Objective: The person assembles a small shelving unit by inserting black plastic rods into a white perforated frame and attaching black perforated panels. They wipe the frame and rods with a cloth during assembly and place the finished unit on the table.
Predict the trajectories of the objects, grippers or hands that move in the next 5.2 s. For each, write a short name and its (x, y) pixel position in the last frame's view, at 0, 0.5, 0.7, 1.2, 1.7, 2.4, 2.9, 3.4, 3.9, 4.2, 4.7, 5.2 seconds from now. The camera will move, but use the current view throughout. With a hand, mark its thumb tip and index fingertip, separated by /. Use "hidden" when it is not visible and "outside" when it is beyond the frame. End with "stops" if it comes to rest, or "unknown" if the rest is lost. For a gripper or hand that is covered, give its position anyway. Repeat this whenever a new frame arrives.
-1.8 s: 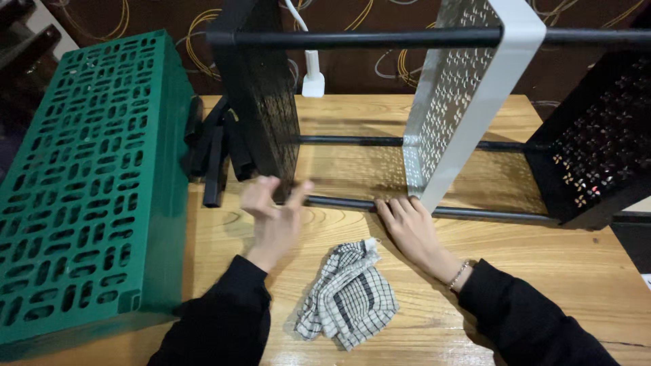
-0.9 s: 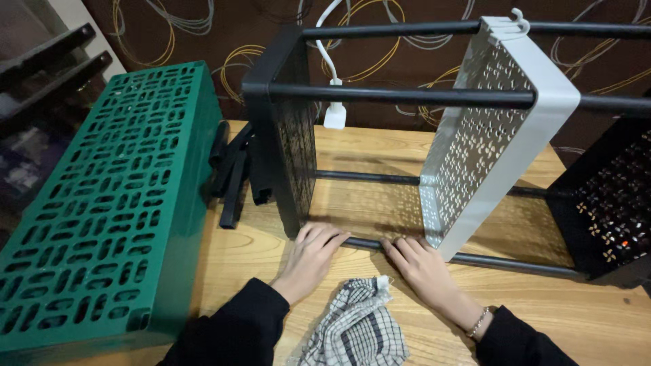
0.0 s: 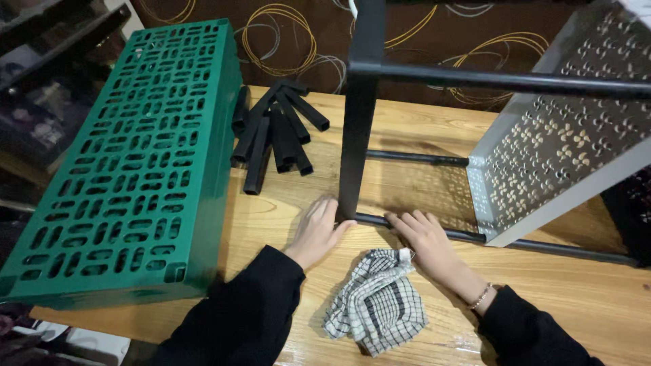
black and white shelving unit: (529, 147) (518, 147) (520, 149) (508, 148) (512, 141) (532, 145) (542, 152) (546, 144) (497, 132) (486, 137) (491, 132) (485, 137)
checkered cloth: (376, 301) (361, 292) (372, 191) (345, 206) (347, 199) (389, 218) (387, 218) (416, 233) (528, 228) (569, 133) (476, 180) (487, 239)
left hand: (353, 221)/(337, 205) (329, 220)/(331, 208) (328, 221)/(333, 213) (336, 221)/(336, 199) (339, 217)/(336, 203) (339, 217)/(333, 202) (343, 222)/(337, 207) (347, 213)/(333, 206) (338, 194)/(321, 178) (391, 244)/(398, 217) (390, 240)/(398, 217) (390, 233)/(397, 212)
right hand: (401, 238)/(388, 211) (376, 318)/(341, 299) (380, 204)/(357, 192) (363, 224)/(330, 198) (368, 212)/(327, 192) (398, 243)/(378, 222) (387, 236)/(381, 213) (395, 263)/(395, 253) (486, 246)/(499, 237) (510, 170)/(560, 150) (468, 195)/(472, 169) (472, 262)/(465, 232)

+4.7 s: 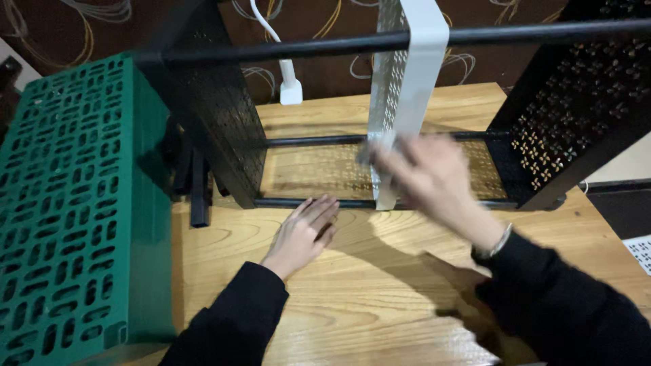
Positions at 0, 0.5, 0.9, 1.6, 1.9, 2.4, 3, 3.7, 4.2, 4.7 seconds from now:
black and white shelving unit: (397, 107) (394, 112) (390, 112) (392, 119) (395, 120) (395, 117) (399, 118) (396, 118) (394, 116) (379, 118)
checkered cloth: (392, 155) (423, 205) (470, 201) (435, 200) (435, 201) (487, 201) (485, 196) (442, 190) (423, 198) (573, 220)
left hand: (335, 230)/(337, 206) (333, 224)/(335, 202) (388, 221)/(370, 202) (389, 222)/(373, 195) (389, 223)/(373, 195) (386, 221)/(373, 195) (386, 220)/(376, 197) (386, 220)/(375, 197) (386, 222)/(375, 196) (391, 215)/(376, 197)
right hand: (387, 169)/(380, 145) (413, 230)/(400, 205) (452, 214)/(455, 190) (408, 228)/(405, 204) (409, 227)/(404, 204) (458, 194)/(466, 176) (459, 192)/(466, 174) (420, 207)/(420, 185) (399, 223)/(405, 194) (549, 238)/(568, 213)

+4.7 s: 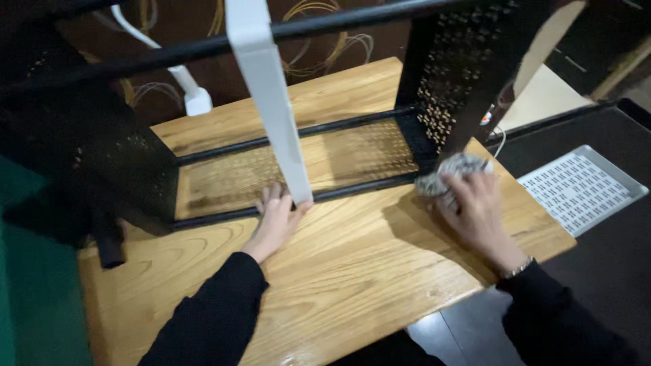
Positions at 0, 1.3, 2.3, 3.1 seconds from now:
black and white shelving unit: (277, 114) (281, 101) (279, 95) (272, 94)
checkered cloth: (451, 177) (486, 147) (505, 86) (281, 185)
left hand: (309, 206)/(293, 192) (419, 188)/(414, 176) (418, 185)/(412, 175) (228, 230)/(216, 205)
right hand: (438, 197)/(444, 171) (484, 142)/(502, 124) (511, 83)/(520, 74) (273, 221)/(254, 233)

